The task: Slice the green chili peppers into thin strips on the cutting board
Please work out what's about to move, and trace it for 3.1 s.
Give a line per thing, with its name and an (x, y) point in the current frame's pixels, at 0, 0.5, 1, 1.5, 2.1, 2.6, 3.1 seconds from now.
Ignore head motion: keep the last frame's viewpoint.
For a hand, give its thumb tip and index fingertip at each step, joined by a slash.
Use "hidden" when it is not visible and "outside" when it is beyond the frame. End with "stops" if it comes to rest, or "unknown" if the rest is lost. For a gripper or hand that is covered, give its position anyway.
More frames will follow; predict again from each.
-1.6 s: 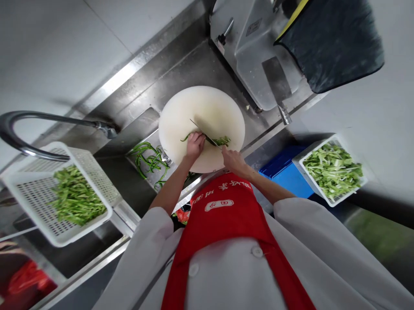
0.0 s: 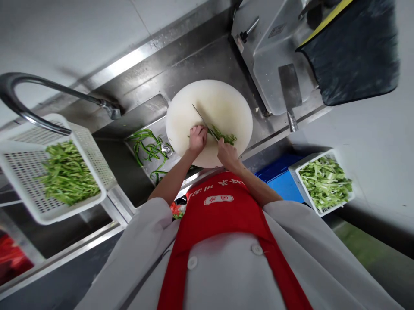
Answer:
kitchen knife: (207, 125) (208, 133) (206, 135) (207, 134) (202, 141) (198, 143) (210, 132)
green chili pepper: (201, 128) (201, 138) (202, 140) (199, 138) (195, 144) stops
left hand: (207, 132)/(209, 131) (209, 141)/(211, 140) (208, 144)/(210, 141) (206, 143)/(209, 142) (201, 149)/(203, 148) (196, 148)/(199, 146) (196, 145)/(199, 143)
right hand: (224, 148)/(222, 145) (224, 152)/(223, 149) (227, 159)/(224, 154) (221, 158)/(221, 151) (221, 157)/(222, 153) (218, 158)/(218, 155) (225, 152)/(227, 150)

